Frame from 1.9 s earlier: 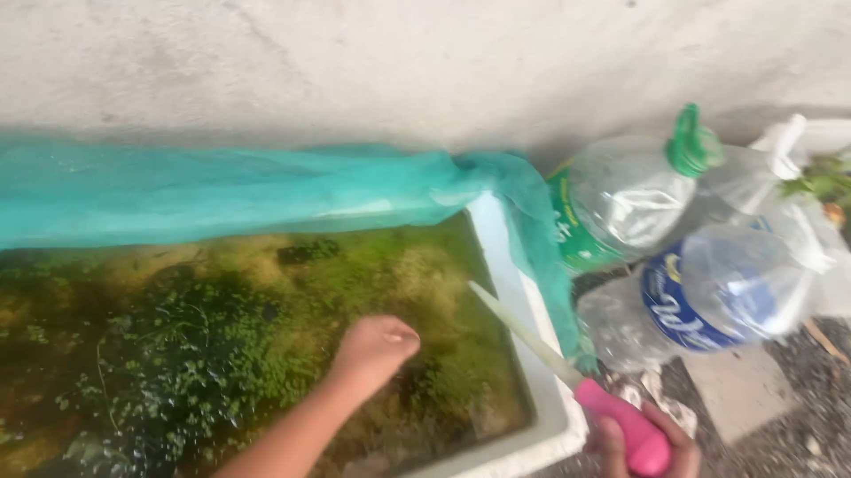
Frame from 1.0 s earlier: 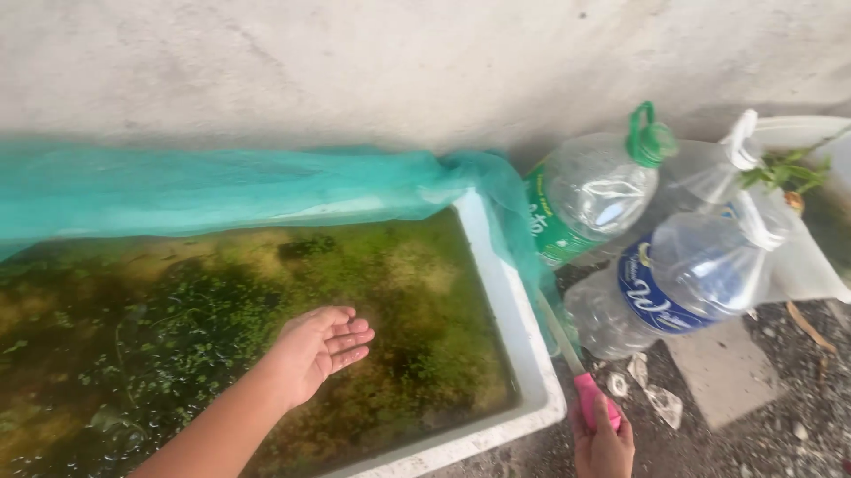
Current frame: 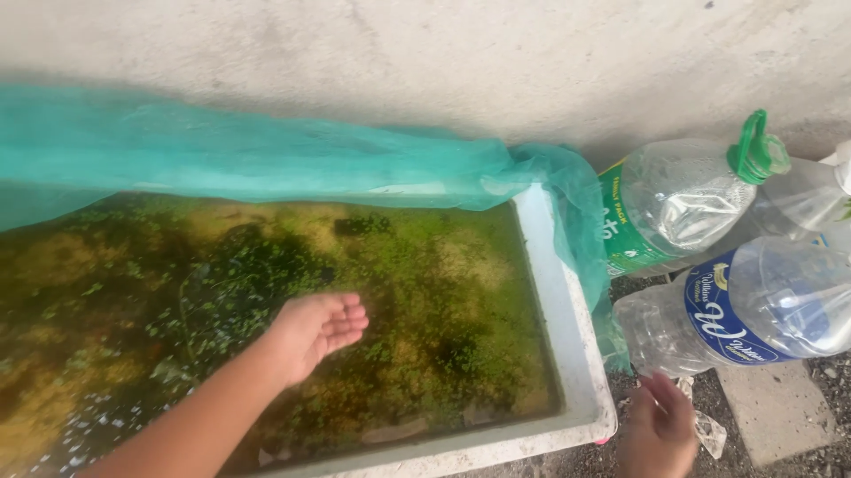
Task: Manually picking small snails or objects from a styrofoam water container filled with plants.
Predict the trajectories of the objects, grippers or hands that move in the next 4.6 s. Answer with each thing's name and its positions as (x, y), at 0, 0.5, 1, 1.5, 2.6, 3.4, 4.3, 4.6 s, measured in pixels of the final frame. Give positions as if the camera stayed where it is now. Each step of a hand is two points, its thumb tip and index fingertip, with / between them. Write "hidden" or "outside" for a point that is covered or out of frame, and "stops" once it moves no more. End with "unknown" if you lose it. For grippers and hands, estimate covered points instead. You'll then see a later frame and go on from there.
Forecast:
left hand: (341, 297)/(357, 301) (325, 251)/(340, 264) (338, 270)/(352, 283) (359, 272)/(365, 288) (340, 286)/(362, 284) (338, 282)/(360, 284) (348, 289)/(371, 293) (352, 283)/(376, 287)
right hand: (631, 394)/(641, 375) (431, 307)/(417, 302) (419, 317)/(409, 308) (422, 377)/(411, 370) (439, 441)/(433, 445) (418, 423)/(421, 434) (421, 319)/(416, 285) (436, 324)/(434, 283)

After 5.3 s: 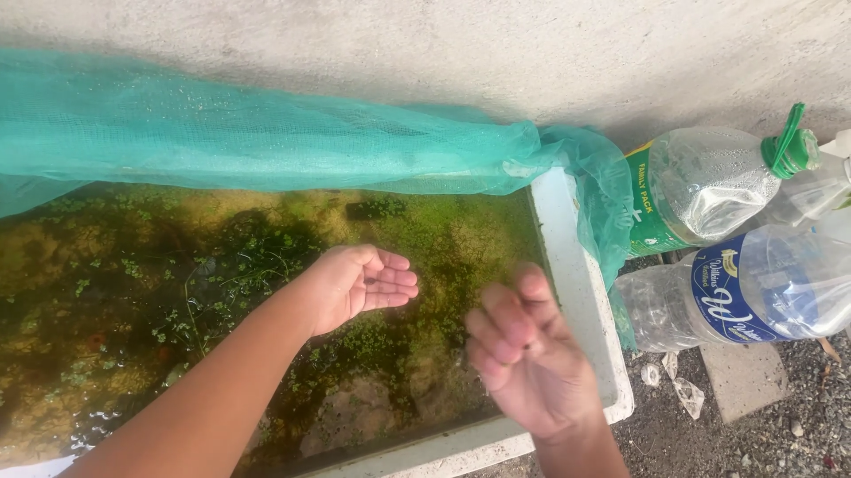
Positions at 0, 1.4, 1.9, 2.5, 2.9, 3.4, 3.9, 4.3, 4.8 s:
left hand: (377, 258)/(403, 265) (357, 248)/(379, 251) (348, 245)/(369, 245) (346, 248)/(364, 247) (343, 248)/(365, 246) (352, 250)/(370, 250) (365, 261)/(385, 262) stops
right hand: (537, 339)/(535, 293) (473, 342)/(468, 323) (519, 319)/(527, 296) (440, 317)/(457, 283) (400, 338)/(400, 301) (515, 301)/(511, 291) (509, 307)/(510, 291) (511, 306)/(511, 301) (511, 305)/(510, 300)

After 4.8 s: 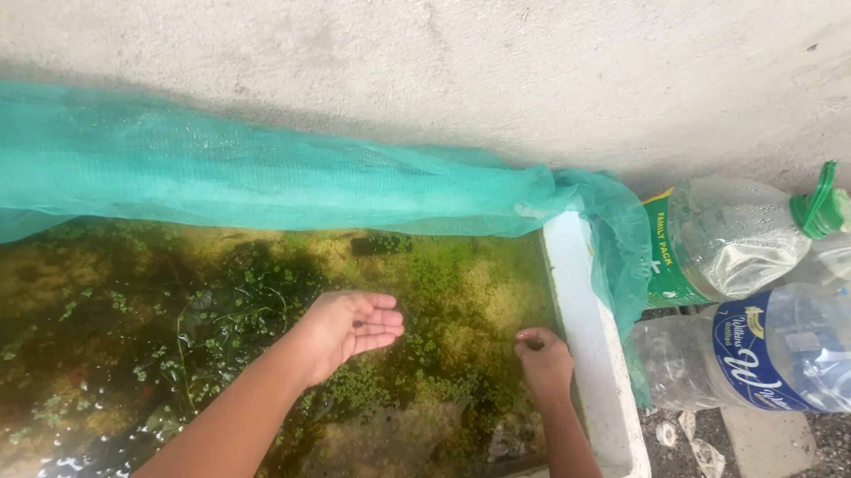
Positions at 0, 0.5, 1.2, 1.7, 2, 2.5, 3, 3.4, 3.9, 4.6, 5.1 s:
left hand: (371, 302)/(391, 305) (392, 308)/(411, 315) (388, 288)/(409, 288) (384, 316)/(409, 280) (383, 279)/(421, 280) (381, 262)/(433, 285) (392, 296)/(415, 264) (373, 301)/(410, 272) (377, 296)/(414, 277) (380, 296)/(412, 283) (380, 298)/(412, 284)
right hand: (520, 347)/(518, 341) (481, 329)/(483, 312) (523, 347)/(518, 333) (503, 360)/(504, 339) (499, 359)/(498, 344) (437, 315)/(434, 278) (509, 344)/(509, 328) (502, 362)/(507, 324) (482, 331)/(479, 309) (475, 334)/(474, 312) (494, 336)/(493, 320)

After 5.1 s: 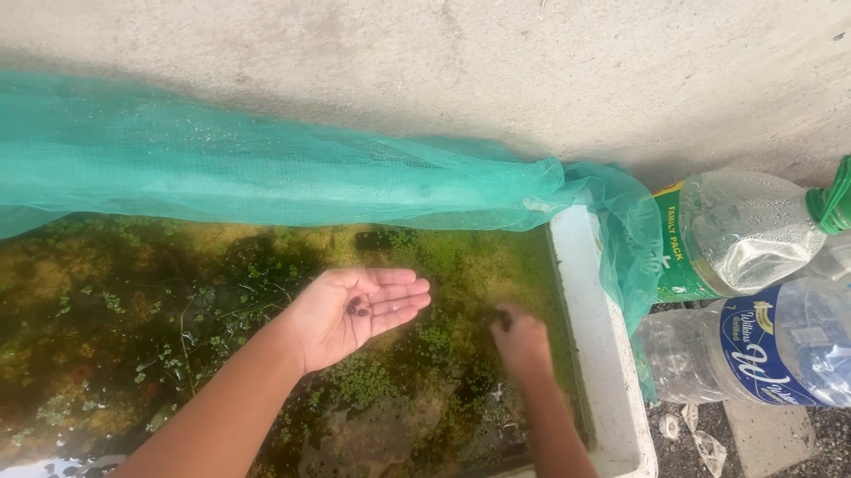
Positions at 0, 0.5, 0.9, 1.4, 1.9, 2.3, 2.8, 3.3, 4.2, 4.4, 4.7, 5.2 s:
bunch of small dark snails: (358, 308) (367, 317) (392, 329) (375, 320) (363, 305) (357, 302) (357, 305) (354, 305) (418, 321) (433, 318) stops
left hand: (384, 288)/(416, 275) (396, 288)/(426, 289) (401, 281)/(444, 304) (390, 257)/(436, 276) (374, 244)/(422, 267) (373, 242)/(415, 266) (369, 245)/(413, 268) (368, 248)/(411, 269) (418, 251)/(478, 284) (430, 247)/(495, 280) (437, 244)/(503, 278) (429, 238)/(495, 272)
right hand: (498, 329)/(496, 313) (518, 331)/(514, 320) (456, 326)/(447, 301) (520, 344)/(526, 326) (538, 315)/(546, 293) (536, 311)/(540, 289) (541, 311)/(537, 293) (530, 312)/(535, 294) (460, 318)/(469, 288) (458, 322)/(464, 295) (459, 320)/(462, 295) (482, 305)/(480, 270)

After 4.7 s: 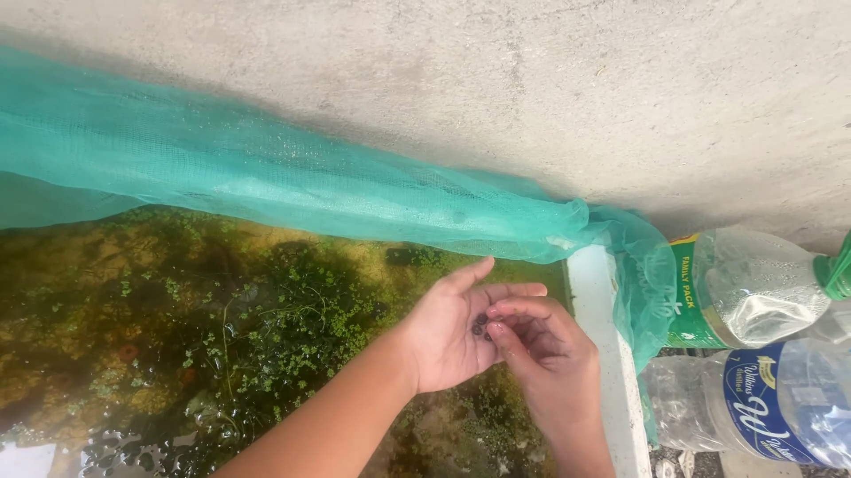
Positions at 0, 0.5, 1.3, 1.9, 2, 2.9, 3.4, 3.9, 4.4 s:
bunch of small dark snails: (481, 327) (478, 323) (470, 307) (485, 313) (481, 311) (479, 311) (478, 309) (477, 308) (474, 321)
left hand: (485, 258)/(542, 295) (480, 253)/(536, 289) (489, 283)/(535, 255) (483, 225)/(561, 257) (482, 223)/(561, 254) (472, 205)/(566, 243) (474, 211)/(563, 250) (474, 219)/(556, 253) (490, 231)/(555, 268)
right hand: (498, 329)/(503, 307) (521, 318)/(523, 285) (538, 333)/(539, 305) (502, 330)/(505, 299) (502, 331)/(504, 298) (496, 334)/(506, 307) (500, 321)/(510, 306) (508, 317)/(512, 287) (483, 331)/(492, 304)

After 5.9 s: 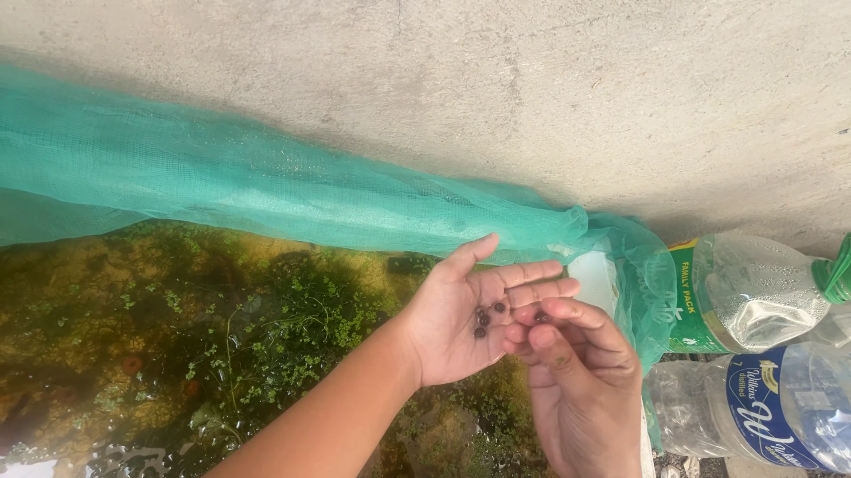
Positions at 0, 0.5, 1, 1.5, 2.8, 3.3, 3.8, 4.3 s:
bunch of small dark snails: (485, 319) (487, 323) (477, 323) (420, 282) (383, 286) (377, 289) (383, 298) (400, 328)
left hand: (490, 231)/(565, 271) (491, 238)/(568, 274) (473, 238)/(549, 269) (438, 219)/(486, 223) (408, 262)/(453, 244) (400, 266)/(444, 251) (404, 279)/(447, 260) (417, 281)/(456, 295)
right hand: (546, 333)/(549, 306) (521, 336)/(542, 294) (489, 324)/(503, 280) (536, 308)/(534, 288) (528, 422)/(526, 400) (512, 303)/(505, 292) (476, 304)/(475, 281) (479, 305)/(476, 291)

